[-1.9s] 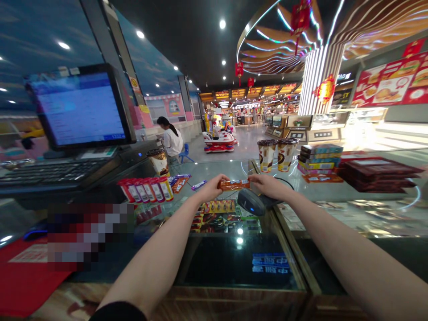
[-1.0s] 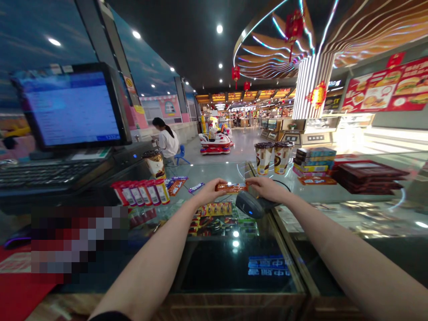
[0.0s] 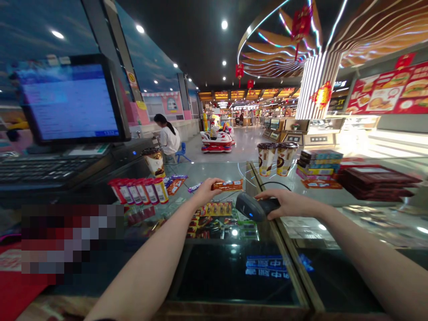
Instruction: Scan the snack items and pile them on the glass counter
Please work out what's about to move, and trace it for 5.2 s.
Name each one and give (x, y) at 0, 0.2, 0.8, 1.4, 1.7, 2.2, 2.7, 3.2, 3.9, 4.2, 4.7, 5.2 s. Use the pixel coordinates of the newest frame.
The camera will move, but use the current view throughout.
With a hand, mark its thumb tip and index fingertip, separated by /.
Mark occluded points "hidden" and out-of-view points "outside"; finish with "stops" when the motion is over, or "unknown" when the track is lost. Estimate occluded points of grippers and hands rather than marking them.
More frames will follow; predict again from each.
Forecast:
orange snack packet: (229, 185) (226, 185) (225, 180) (226, 181) (225, 181) (225, 182) (235, 178) (249, 171) (281, 160) (311, 167) (338, 183) (334, 187)
black barcode scanner: (253, 207) (253, 204) (255, 189) (256, 190) (256, 191) (254, 203) (258, 201) stops
left hand: (221, 191)/(224, 184) (219, 191)/(223, 183) (218, 186)/(220, 178) (219, 187)/(221, 179) (218, 187)/(221, 179) (218, 188)/(222, 179) (227, 184)/(230, 175) (238, 177)/(241, 168) (268, 166)/(260, 154) (286, 169)/(286, 157) (308, 187)/(313, 177) (310, 190)/(315, 188)
right hand: (270, 219)/(255, 200) (268, 214)/(256, 199) (268, 200)/(260, 187) (268, 202)/(261, 189) (268, 202)/(260, 189) (268, 214)/(256, 196) (263, 185)/(255, 177) (265, 179)/(258, 166) (295, 167)/(288, 157) (320, 173)/(312, 162) (342, 190)/(328, 185) (341, 198)/(333, 187)

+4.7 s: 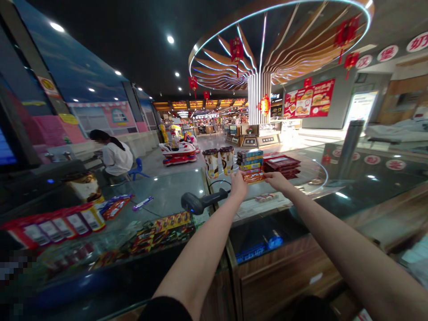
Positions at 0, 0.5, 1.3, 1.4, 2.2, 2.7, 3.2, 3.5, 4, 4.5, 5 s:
purple candy stick: (142, 203) (142, 203) (142, 203) (142, 203) (142, 203) (142, 203) (142, 203) (142, 203) (142, 203) (147, 205) (164, 198)
left hand: (243, 184)/(245, 175) (245, 186)/(250, 183) (250, 193)/(254, 186) (251, 194)/(255, 185) (247, 188)/(252, 181) (236, 184)/(240, 178) (206, 178)/(212, 172) (173, 183)/(181, 178) (141, 201)/(148, 196) (145, 212)/(150, 205) (161, 203)/(165, 194)
right hand: (264, 181)/(257, 179) (265, 187)/(262, 180) (264, 186)/(259, 180) (265, 186)/(260, 180) (261, 182)/(258, 177) (248, 180)/(245, 175) (224, 180)/(221, 176) (206, 183)/(204, 181) (198, 190)/(195, 191) stops

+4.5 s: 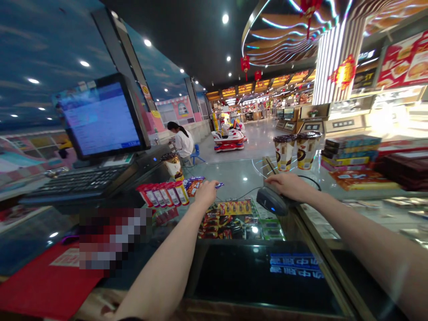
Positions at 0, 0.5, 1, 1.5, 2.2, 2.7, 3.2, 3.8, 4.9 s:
black barcode scanner: (274, 202) (274, 202) (274, 202) (274, 202) (274, 202) (274, 202) (274, 202) (271, 194) (264, 188)
purple candy stick: (218, 185) (236, 181) (252, 176) (254, 179) (254, 176) (254, 176) (243, 179) (237, 177) (236, 178)
left hand: (215, 190)/(218, 184) (230, 185)/(233, 176) (247, 183)/(250, 173) (247, 178)/(253, 177) (248, 182)/(250, 174) (246, 180)/(247, 174) (240, 180)/(237, 178) (233, 179)/(232, 178) (233, 180)/(230, 178)
right hand: (272, 181)/(265, 182) (271, 180)/(265, 179) (262, 179)/(256, 173) (261, 176)/(257, 174) (265, 174)/(260, 173) (266, 173)/(259, 172) (285, 191)/(273, 184) (287, 204)/(273, 192) (276, 197)/(268, 187)

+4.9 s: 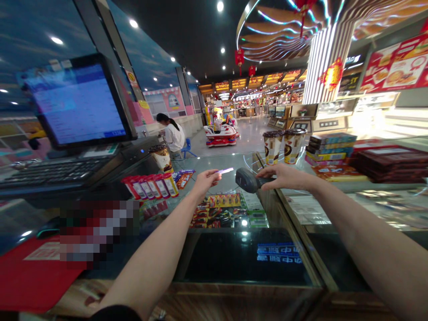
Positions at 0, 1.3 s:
purple candy stick: (225, 171) (237, 165)
left hand: (222, 174)/(220, 172) (231, 169)/(229, 164)
right hand: (261, 189)/(255, 180) (248, 168)/(242, 165)

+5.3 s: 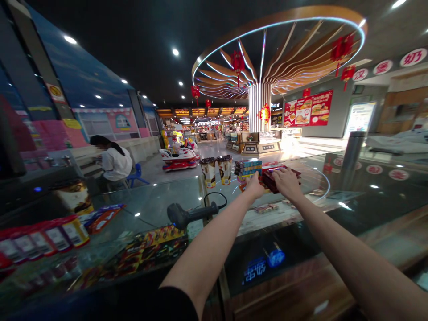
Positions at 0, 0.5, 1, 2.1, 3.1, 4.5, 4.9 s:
purple candy stick: (107, 210) (107, 210) (107, 210) (98, 221) (153, 212) (167, 204) (167, 202)
orange snack packet: (100, 222) (100, 222) (100, 222) hidden (129, 222) (120, 226) (120, 226)
left hand: (263, 191)/(258, 173) (240, 191)/(235, 173) (203, 193)/(200, 175) (135, 219)/(125, 209) (161, 222)/(168, 210) (163, 204)/(164, 193) (167, 212)/(167, 196)

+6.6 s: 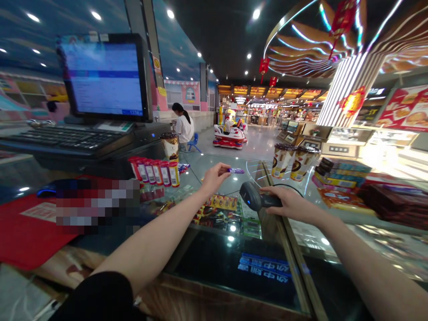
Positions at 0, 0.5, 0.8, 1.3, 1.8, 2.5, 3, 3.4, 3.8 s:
purple candy stick: (236, 170) (236, 170) (236, 171) (236, 171) (236, 171) (236, 170) (238, 169) (250, 170) (253, 165)
left hand: (230, 174)/(230, 169) (230, 175)/(231, 169) (230, 175)/(230, 169) (230, 175)/(231, 169) (230, 175)/(231, 169) (230, 174)/(230, 169) (233, 173)/(232, 167) (243, 174)/(243, 167) (246, 168)/(243, 163)
right hand: (267, 210)/(259, 192) (269, 202)/(263, 188) (268, 204)/(262, 189) (268, 205)/(262, 191) (269, 206)/(261, 192) (268, 212)/(260, 195) (270, 190)/(261, 183) (264, 176)/(256, 169) (263, 172)/(257, 168)

